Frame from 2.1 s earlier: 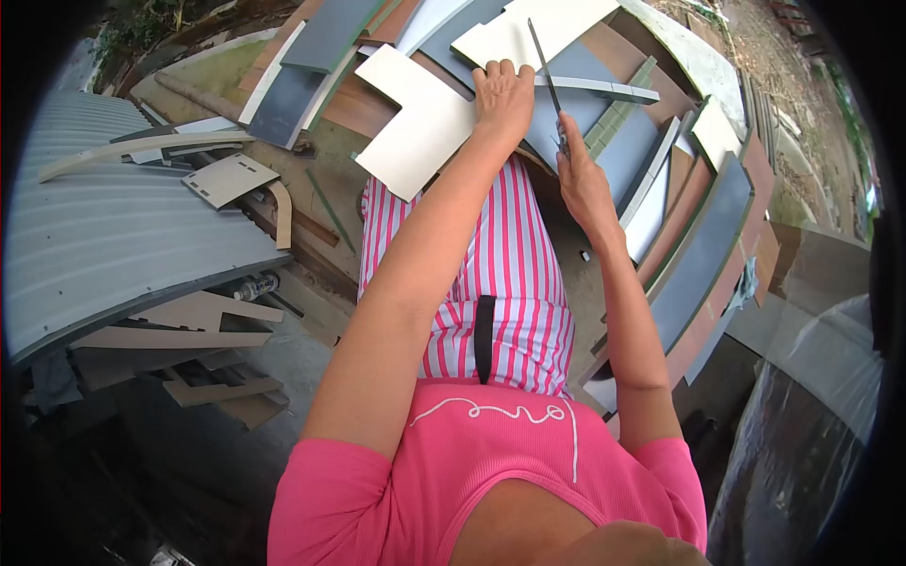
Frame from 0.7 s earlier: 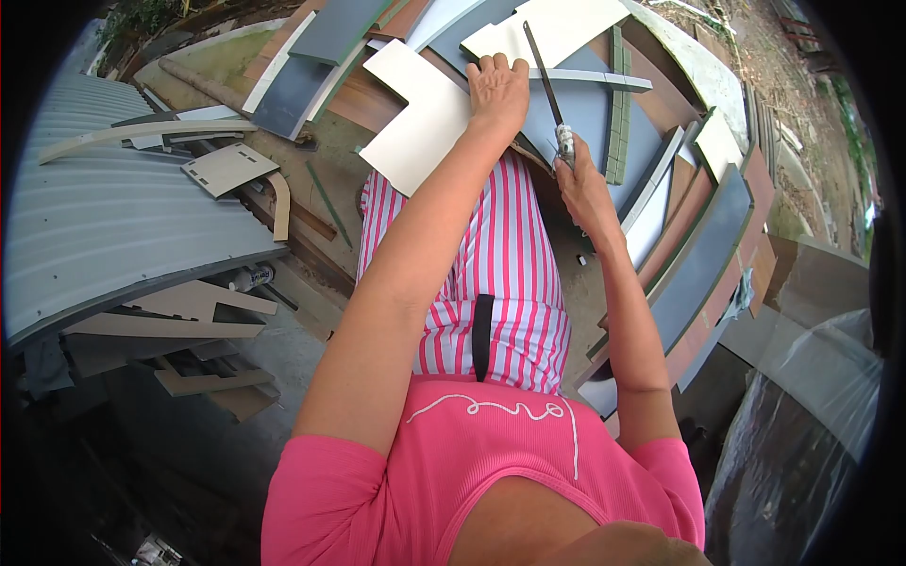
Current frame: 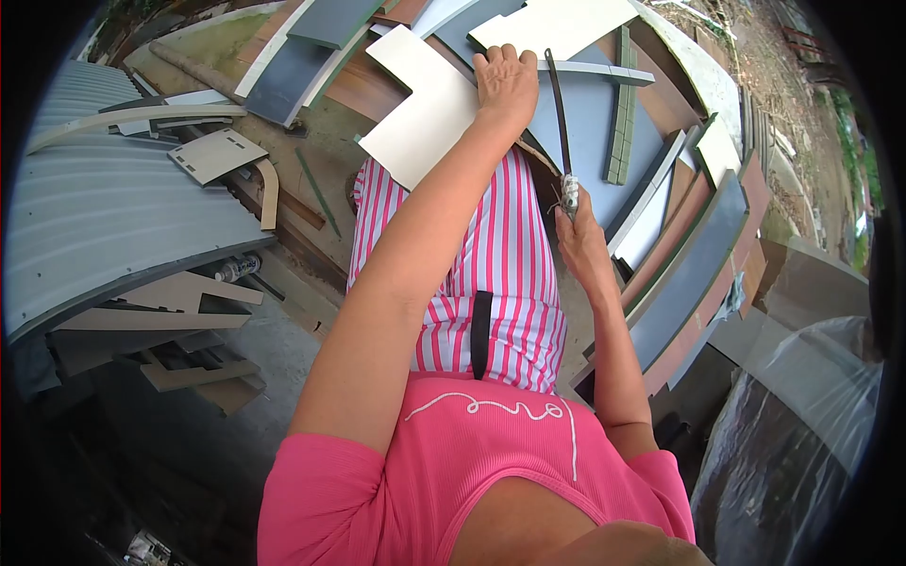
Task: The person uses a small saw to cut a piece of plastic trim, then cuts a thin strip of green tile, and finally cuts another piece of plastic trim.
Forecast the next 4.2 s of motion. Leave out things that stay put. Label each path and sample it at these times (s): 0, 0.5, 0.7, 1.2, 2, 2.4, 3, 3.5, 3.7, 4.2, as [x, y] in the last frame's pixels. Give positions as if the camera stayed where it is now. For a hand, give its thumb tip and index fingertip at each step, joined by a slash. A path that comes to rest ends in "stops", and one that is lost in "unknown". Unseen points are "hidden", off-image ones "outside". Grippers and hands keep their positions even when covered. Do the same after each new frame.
small hand saw with taped handle: [563, 141] [546, 75] [553, 118] [560, 111] [555, 122] [543, 79] [546, 84] [553, 136] [555, 117] [552, 128]
left hand: [530, 77]/[522, 64] [521, 74]/[514, 60] [521, 74]/[515, 59] [519, 70]/[513, 55] [519, 72]/[514, 58] [511, 70]/[515, 59] [520, 73]/[515, 60] stops
right hand: [561, 212]/[573, 190] [547, 132]/[557, 116] [552, 182]/[563, 161] [564, 169]/[569, 156] [557, 182]/[567, 164] [542, 137]/[552, 120] [547, 138]/[556, 125] [550, 195]/[562, 179] [555, 177]/[565, 163] [551, 187]/[561, 171]

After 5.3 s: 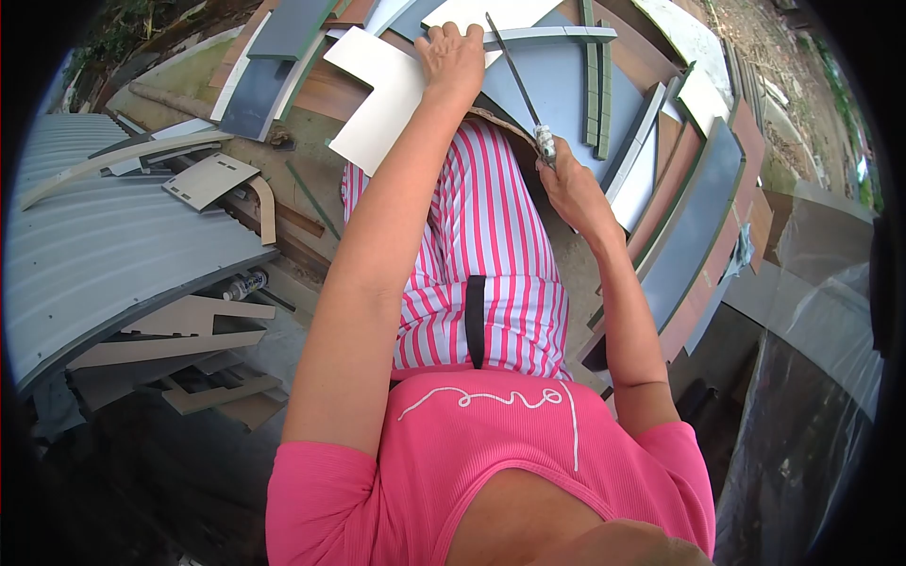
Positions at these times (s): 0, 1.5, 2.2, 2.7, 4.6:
small hand saw with taped handle: [531, 105] [623, 102] [605, 99] [600, 94] [596, 92]
long gray trim strip: [514, 34] [538, 51] stops
left hand: [470, 47]/[473, 36] [548, 71]/[544, 33] [553, 62]/[544, 45] stops
right hand: [543, 162]/[551, 144] [625, 167]/[641, 129] [606, 160]/[617, 120] stops

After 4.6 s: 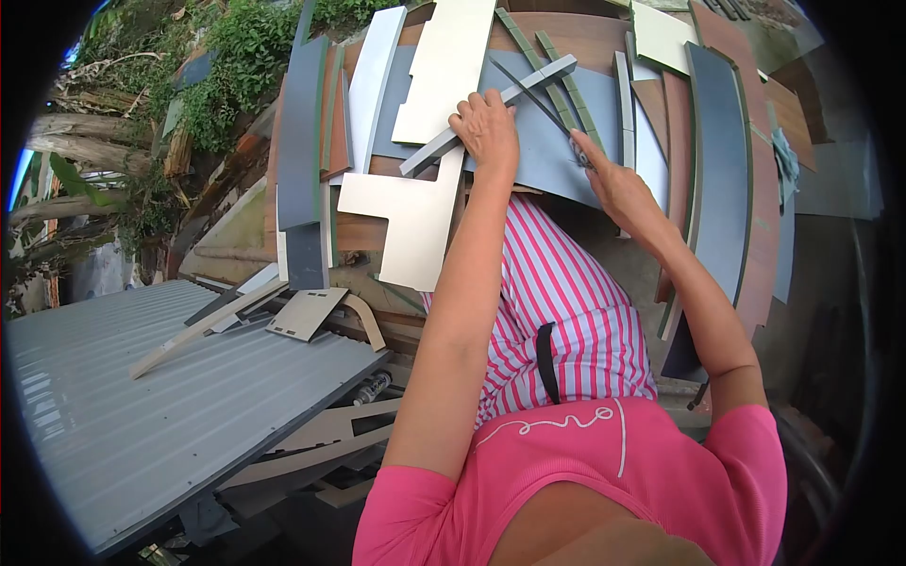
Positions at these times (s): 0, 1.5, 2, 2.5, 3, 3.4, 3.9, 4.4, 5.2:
small hand saw with taped handle: [552, 119] [538, 111] [546, 121] [550, 125] [520, 92] [554, 131] [522, 95] [544, 125] [544, 125]
right hand: [592, 176]/[581, 132] [561, 154]/[551, 112] [577, 175]/[569, 132] [585, 187]/[573, 142] [553, 137]/[539, 98] [593, 197]/[581, 152] [554, 138]/[540, 99] [577, 186]/[568, 142] [580, 187]/[569, 144]

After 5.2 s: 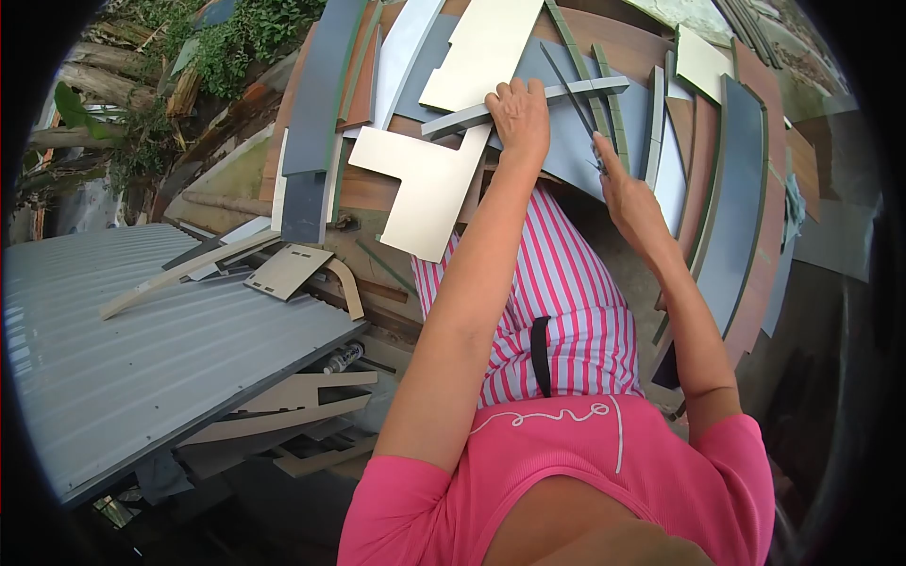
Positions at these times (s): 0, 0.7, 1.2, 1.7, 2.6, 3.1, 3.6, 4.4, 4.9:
small hand saw with taped handle: [582, 116] [573, 101] [565, 88] [586, 127] [588, 130] [564, 88] [576, 107] [581, 119] [567, 94]
right hand: [606, 183]/[603, 140] [597, 157]/[592, 116] [589, 140]/[584, 100] [609, 196]/[609, 151] [609, 194]/[608, 151] [582, 138]/[579, 100] [602, 166]/[599, 123] [605, 180]/[603, 136] [587, 145]/[583, 107]

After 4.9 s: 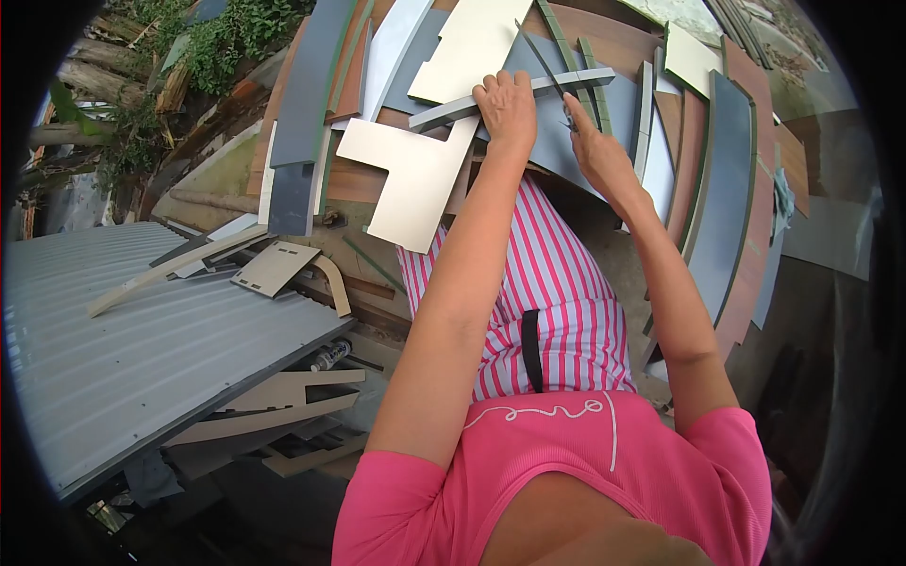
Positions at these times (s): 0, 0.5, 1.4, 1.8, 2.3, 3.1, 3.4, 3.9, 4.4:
right hand: [576, 136]/[573, 98] [586, 145]/[583, 104] [587, 144]/[583, 101] [574, 130]/[569, 92] [585, 146]/[583, 105] [587, 153]/[585, 112] [567, 117]/[563, 81] [578, 146]/[576, 104] [568, 121]/[564, 82]

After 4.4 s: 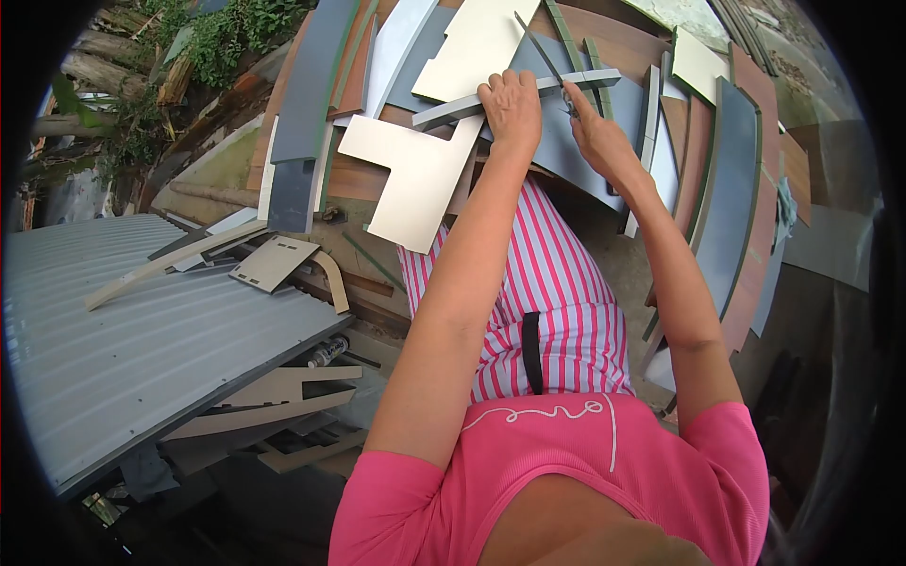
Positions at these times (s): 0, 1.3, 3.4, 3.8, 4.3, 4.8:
small hand saw with taped handle: [556, 75] [567, 94] [565, 89] stops
right hand: [575, 123]/[572, 84] [586, 150]/[585, 109] [584, 141]/[583, 102] [576, 126]/[573, 85] [584, 134]/[581, 94] [581, 136]/[578, 96]

